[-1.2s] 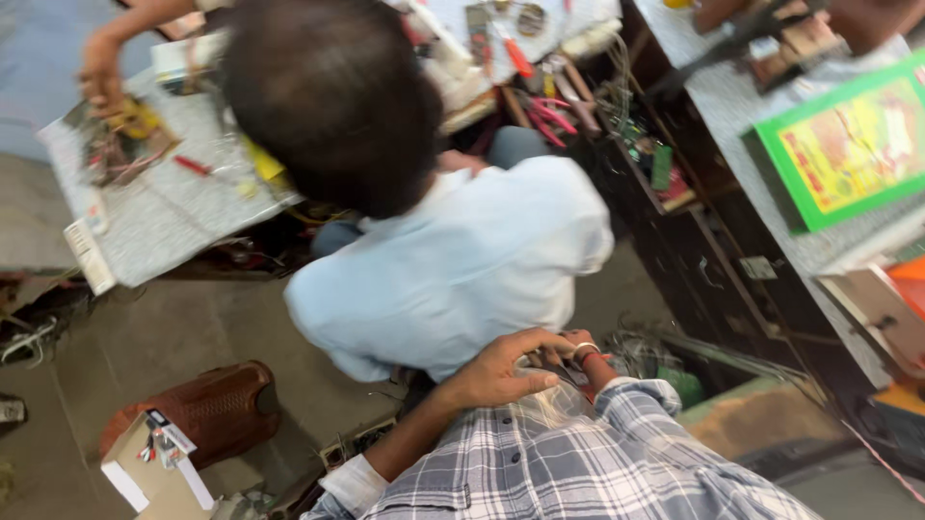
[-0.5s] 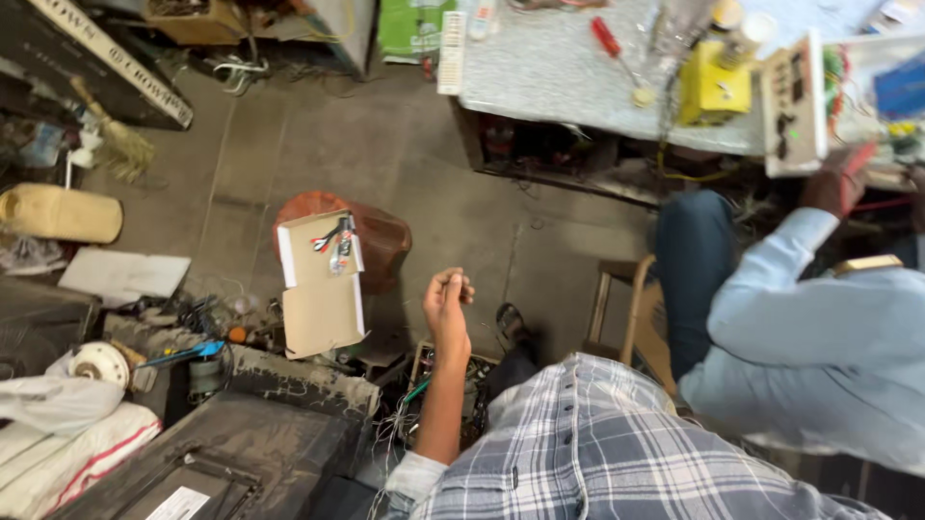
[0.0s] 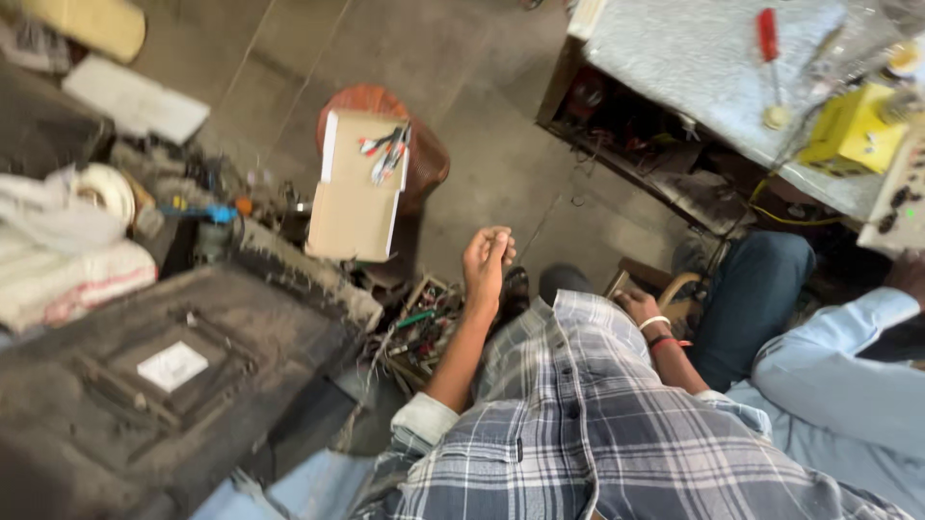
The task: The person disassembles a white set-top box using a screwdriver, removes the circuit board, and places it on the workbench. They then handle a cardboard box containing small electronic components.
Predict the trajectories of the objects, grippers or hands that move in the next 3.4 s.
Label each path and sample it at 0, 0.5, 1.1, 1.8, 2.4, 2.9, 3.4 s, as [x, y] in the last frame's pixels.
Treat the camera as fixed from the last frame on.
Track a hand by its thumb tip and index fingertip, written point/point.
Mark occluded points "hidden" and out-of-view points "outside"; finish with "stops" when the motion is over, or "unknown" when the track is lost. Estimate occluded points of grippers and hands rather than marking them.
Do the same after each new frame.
white BIGZONE cardboard box with cables: [357, 185] [357, 185] [357, 185] [349, 164] [338, 102] [275, 29] [281, 1]
left hand: [504, 234]/[509, 234] [471, 208]/[479, 212] [401, 141]/[415, 153] [333, 144]/[337, 157] [334, 119]/[338, 128] [244, 93]/[228, 89] [229, 66]/[229, 42]
right hand: [607, 284]/[607, 280] [586, 172]/[583, 177] [537, 75]/[538, 85] [448, 81]/[448, 89] [381, 36]/[372, 21] outside/[358, 3] [347, 29]/[322, 15]

